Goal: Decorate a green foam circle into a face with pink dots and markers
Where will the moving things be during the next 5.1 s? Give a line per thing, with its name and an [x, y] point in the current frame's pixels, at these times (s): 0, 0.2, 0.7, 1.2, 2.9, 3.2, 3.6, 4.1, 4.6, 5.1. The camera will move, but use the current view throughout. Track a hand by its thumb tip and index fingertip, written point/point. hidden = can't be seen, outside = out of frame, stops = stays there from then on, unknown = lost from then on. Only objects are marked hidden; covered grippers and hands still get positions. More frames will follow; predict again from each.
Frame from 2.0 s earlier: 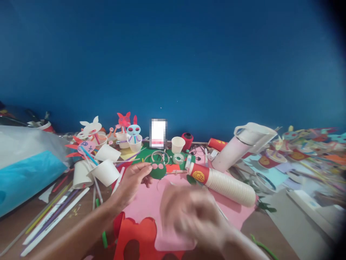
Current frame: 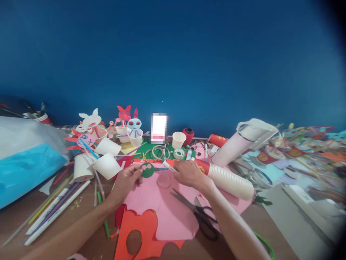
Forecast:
white marker with blue cap: [171, 168] [167, 163] [158, 169] [165, 152] [167, 160] [161, 165] [161, 168] [161, 168] [161, 165] [161, 174]
left hand: [143, 169]/[145, 171] [144, 169]/[144, 173] [140, 166]/[140, 170] [146, 163]/[145, 169] [148, 167]/[148, 163] [146, 171]/[149, 173] [145, 174]/[151, 172] [146, 170]/[152, 173] [150, 171]/[153, 172] [146, 168]/[152, 171]
right hand: [178, 171]/[176, 170] [173, 167]/[172, 165] [164, 173]/[157, 164] [161, 169]/[163, 150] [166, 166]/[161, 161] [173, 158]/[165, 161] [168, 159]/[168, 167] [167, 159]/[166, 167] [165, 161]/[163, 164] [160, 174]/[162, 180]

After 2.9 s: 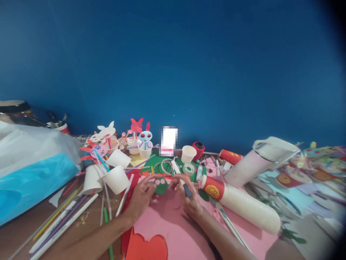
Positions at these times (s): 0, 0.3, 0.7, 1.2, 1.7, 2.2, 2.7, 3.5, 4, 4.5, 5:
green foam circle with pink dots: [161, 186] [160, 189] [162, 185] [163, 185] [163, 184] [163, 185] [164, 185] [164, 184] [157, 180] [164, 187] [168, 179]
white marker with blue cap: [181, 178] [174, 183] [173, 186] [173, 186] [174, 183] [173, 193] [172, 193] [174, 188] [208, 168] [175, 179] [180, 173]
left hand: [159, 183]/[159, 178] [156, 187]/[159, 189] [155, 190]/[161, 189] [157, 187]/[163, 190] [161, 188]/[164, 189] [157, 184]/[162, 187] [165, 194]/[167, 193] [166, 193]/[167, 190] [158, 184]/[159, 191] [161, 188]/[164, 193] [158, 185]/[160, 185]
right hand: [179, 183]/[173, 178] [185, 174]/[176, 178] [180, 175]/[180, 184] [179, 176]/[178, 184] [178, 178]/[175, 181] [171, 192]/[174, 200] [172, 194]/[175, 199] [173, 190]/[177, 192] [197, 174]/[198, 176] [170, 183]/[171, 184] [172, 177]/[175, 180]

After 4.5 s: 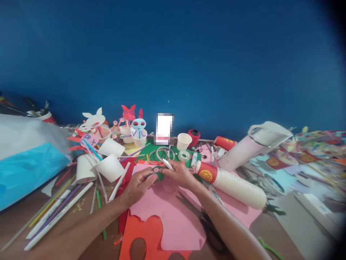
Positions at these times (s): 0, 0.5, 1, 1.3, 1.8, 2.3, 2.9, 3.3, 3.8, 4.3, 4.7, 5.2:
green foam circle with pink dots: [158, 173] [161, 166] [154, 167] [155, 168] [153, 166] [153, 166] [154, 174] [154, 173] [155, 173] [154, 173] [153, 173] [153, 177]
white marker with blue cap: [169, 165] [173, 160] [182, 187] [188, 194] [170, 160] [169, 154] [175, 168] [172, 171] [171, 172] [177, 168] [172, 173] [173, 176]
black-handled scissors: [202, 216] [202, 216] [202, 216] [206, 221] [177, 183] [177, 190] stops
left hand: [155, 174]/[158, 179] [152, 172]/[154, 172] [150, 167]/[147, 174] [152, 168]/[149, 174] [151, 168]/[150, 172] [152, 167]/[151, 169] [154, 175]/[155, 174] [155, 175]/[154, 175] [155, 170]/[159, 170] [154, 169]/[159, 168] [154, 169]/[159, 171] [156, 172]/[160, 178]
right hand: [164, 169]/[165, 170] [166, 164]/[168, 166] [178, 196]/[184, 191] [189, 199]/[193, 198] [167, 162]/[170, 162] [170, 155]/[164, 149] [168, 159]/[169, 156] [163, 164]/[166, 159] [162, 166]/[164, 160] [170, 162]/[164, 161] [161, 170]/[162, 169] [161, 172]/[162, 172]

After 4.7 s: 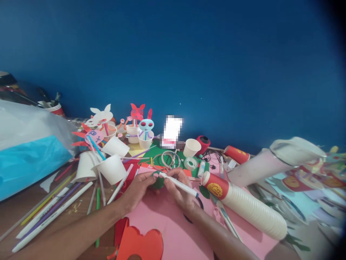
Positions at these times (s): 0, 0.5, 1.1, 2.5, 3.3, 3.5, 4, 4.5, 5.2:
green foam circle with pink dots: [157, 181] [157, 185] [157, 185] [158, 181] [156, 172] [159, 175] [158, 185] [156, 190] [156, 190]
white marker with blue cap: [179, 184] [180, 187] [178, 188] [185, 177] [191, 170] [192, 170] [191, 171] [190, 176] [177, 182]
left hand: [159, 176]/[165, 178] [161, 180]/[165, 187] [161, 181]/[165, 188] [159, 179]/[164, 175] [154, 168]/[157, 174] [157, 171]/[160, 177] [159, 190]/[163, 183] [152, 172]/[157, 167] [153, 171]/[153, 166]
right hand: [168, 179]/[169, 178] [167, 181]/[167, 181] [165, 182]/[166, 182] [174, 169]/[174, 168] [186, 163]/[178, 167] [186, 163]/[181, 166] [185, 164]/[180, 167] [183, 169]/[180, 167] [172, 177]/[170, 179]

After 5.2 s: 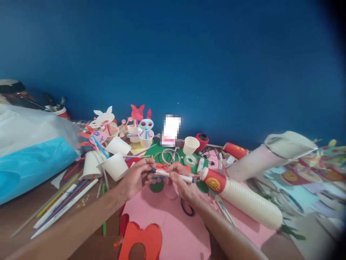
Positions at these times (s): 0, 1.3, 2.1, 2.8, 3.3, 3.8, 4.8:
white marker with blue cap: [176, 176] [170, 182] [179, 157] [172, 161] stops
left hand: [153, 168]/[154, 163] [153, 164]/[156, 162] [164, 201]/[155, 208] [163, 201]/[159, 206] [162, 200]/[159, 204] [140, 160]/[139, 167] [132, 167]/[141, 164]
right hand: [171, 172]/[169, 174] [164, 179]/[158, 178] [183, 161]/[181, 152] [177, 164]/[177, 159] [178, 163]/[179, 159] [174, 164]/[173, 164] [179, 162]/[176, 160]

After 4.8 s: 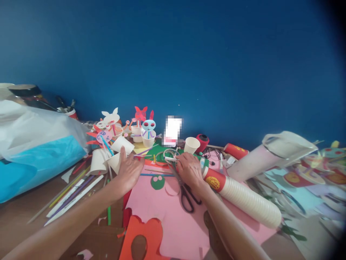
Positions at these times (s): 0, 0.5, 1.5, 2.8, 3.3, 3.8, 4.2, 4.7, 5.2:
white marker with blue cap: [173, 160] [175, 157] hidden hidden [184, 164] stops
white marker with red tip: hidden hidden [162, 162] [185, 171] [202, 150] [168, 177] [165, 179] [171, 180] [172, 174]
left hand: [135, 164]/[144, 162] [136, 165]/[145, 162] [157, 161]/[156, 161] [168, 181]/[173, 197] [159, 168]/[163, 171] [152, 164]/[153, 165] [152, 165]/[152, 166] [150, 166]/[152, 168] [164, 174]/[165, 175]
right hand: [179, 160]/[176, 159] [181, 160]/[181, 159] [178, 163]/[172, 160] [173, 170]/[172, 181] [191, 149]/[185, 147] [164, 184]/[161, 173] [164, 182]/[158, 177] [163, 180]/[161, 172] [164, 176]/[165, 164]

